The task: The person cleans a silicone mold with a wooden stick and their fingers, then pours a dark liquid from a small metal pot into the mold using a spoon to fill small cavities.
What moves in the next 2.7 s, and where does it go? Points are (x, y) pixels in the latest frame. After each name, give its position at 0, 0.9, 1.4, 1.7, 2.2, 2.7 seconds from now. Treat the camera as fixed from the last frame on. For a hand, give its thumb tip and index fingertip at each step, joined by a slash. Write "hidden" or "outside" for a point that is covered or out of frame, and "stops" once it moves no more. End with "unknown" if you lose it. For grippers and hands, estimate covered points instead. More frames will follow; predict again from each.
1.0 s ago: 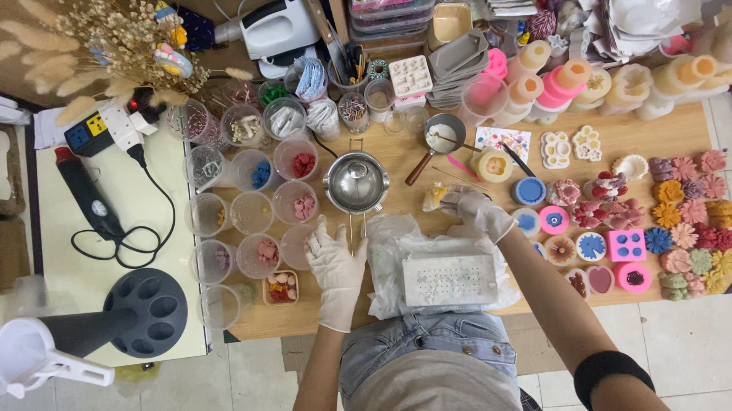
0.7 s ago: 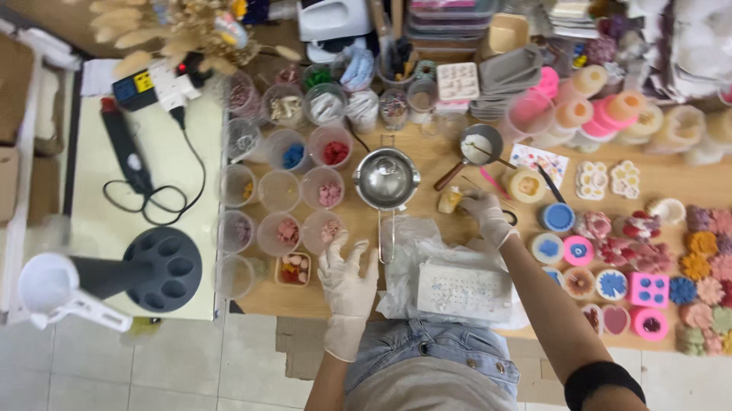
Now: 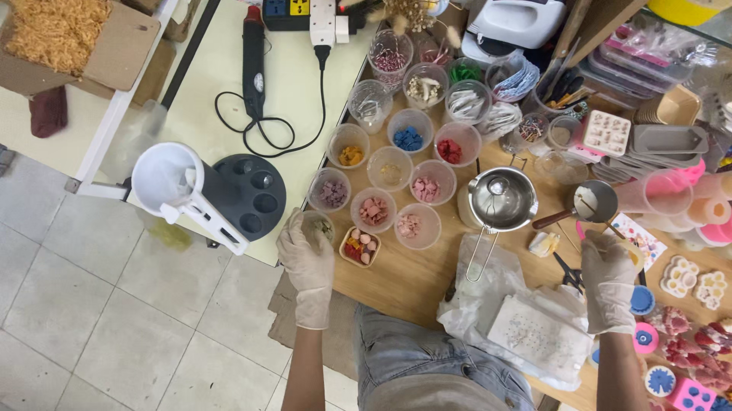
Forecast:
clear plastic cup of purple wax pieces: (329, 191) (342, 192) (383, 213) (420, 260) (476, 323) (497, 330)
left hand: (317, 233)/(297, 214) (355, 211)/(322, 162) (402, 220)/(351, 180) (433, 264)/(429, 252) (493, 357)/(520, 295) (527, 372)/(536, 299)
right hand: (586, 242)/(589, 235) (513, 224)/(516, 209) (444, 252)/(446, 234) (421, 258)/(418, 241) (471, 325)/(466, 317) (477, 328)/(475, 322)

